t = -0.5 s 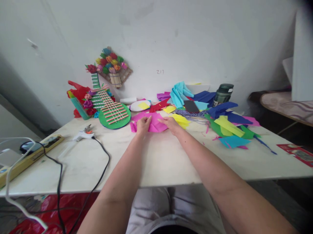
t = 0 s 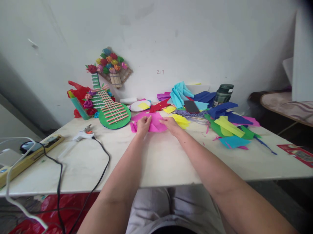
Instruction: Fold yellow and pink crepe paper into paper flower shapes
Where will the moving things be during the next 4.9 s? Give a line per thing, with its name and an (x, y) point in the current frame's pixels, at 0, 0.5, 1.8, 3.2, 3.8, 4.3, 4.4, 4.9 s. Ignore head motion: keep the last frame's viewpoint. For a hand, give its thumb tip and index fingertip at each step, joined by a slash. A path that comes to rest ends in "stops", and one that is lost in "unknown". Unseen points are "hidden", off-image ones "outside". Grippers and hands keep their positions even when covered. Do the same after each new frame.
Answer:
right hand: (158, 121)/(158, 122) (158, 119)/(156, 117) (160, 122)/(154, 122) (163, 124)/(158, 117) (163, 120)/(160, 116) (162, 119)/(159, 117) (162, 118)/(159, 117) (165, 116)/(160, 116)

